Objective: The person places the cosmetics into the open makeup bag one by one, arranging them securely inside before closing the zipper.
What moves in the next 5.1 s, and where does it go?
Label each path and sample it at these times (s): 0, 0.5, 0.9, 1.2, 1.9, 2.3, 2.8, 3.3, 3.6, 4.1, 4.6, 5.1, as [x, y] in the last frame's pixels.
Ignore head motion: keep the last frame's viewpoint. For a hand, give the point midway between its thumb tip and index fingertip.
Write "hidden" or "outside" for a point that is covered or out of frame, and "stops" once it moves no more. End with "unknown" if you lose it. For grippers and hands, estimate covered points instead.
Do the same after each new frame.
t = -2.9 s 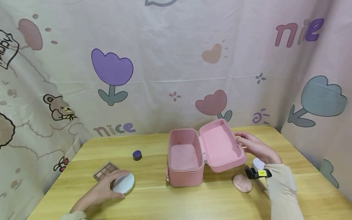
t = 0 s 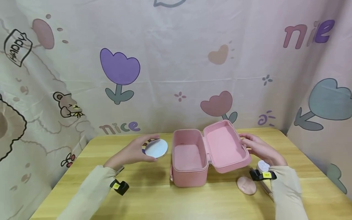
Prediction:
round white powder compact: [156, 149] [163, 148] [174, 148] [181, 151] [192, 156] [195, 158] [193, 161] stops
left hand: [154, 150] [161, 150] [174, 150] [181, 152] [191, 160] [195, 162] [196, 158] [194, 151] [194, 149] [189, 142] [172, 138] [158, 137]

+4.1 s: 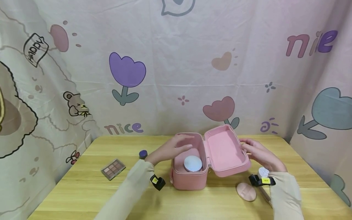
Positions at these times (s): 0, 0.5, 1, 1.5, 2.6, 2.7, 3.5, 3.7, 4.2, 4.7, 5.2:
left hand: [190, 144] [173, 140] [160, 138] [151, 141] [125, 138] [121, 139] [102, 142] [96, 143] [83, 144] [87, 151] [94, 157]

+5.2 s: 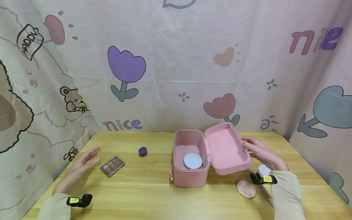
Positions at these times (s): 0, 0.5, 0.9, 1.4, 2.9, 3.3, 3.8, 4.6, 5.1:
square eyeshadow palette: [113, 166] [113, 166] [113, 166] [113, 165] [113, 165] [114, 165] [117, 161] [122, 158] [130, 156]
left hand: [92, 154] [100, 163] [103, 165] [104, 168] [108, 165] [109, 165] [112, 161] [117, 159] [125, 157]

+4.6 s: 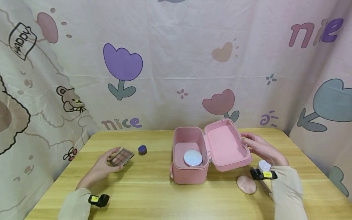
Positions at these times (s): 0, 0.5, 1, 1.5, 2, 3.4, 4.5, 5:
square eyeshadow palette: [121, 158] [128, 156] [133, 155] [137, 155] [144, 156] [154, 154] [163, 152] [166, 150]
left hand: [117, 158] [124, 156] [129, 156] [132, 156] [140, 158] [150, 157] [158, 155] [161, 154]

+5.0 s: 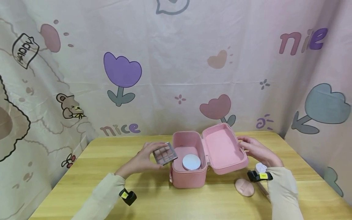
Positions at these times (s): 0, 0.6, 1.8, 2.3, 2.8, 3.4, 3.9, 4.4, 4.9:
square eyeshadow palette: [165, 154] [170, 153] [177, 148] [183, 147] [187, 151] [189, 153] [190, 156] [191, 162] [187, 162]
left hand: [160, 158] [167, 156] [174, 152] [181, 150] [183, 153] [186, 157] [187, 157] [192, 154] [188, 149]

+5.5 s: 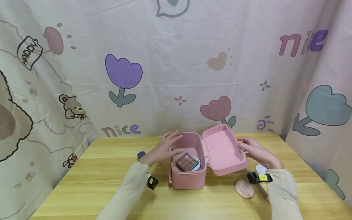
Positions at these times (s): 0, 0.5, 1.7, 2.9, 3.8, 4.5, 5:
small purple-lidded jar: [141, 155] [141, 155] [141, 155] [140, 154] [141, 154] [143, 151] [147, 150]
left hand: [179, 144] [157, 141] [136, 146] [139, 153] [139, 153] [142, 150] [146, 148]

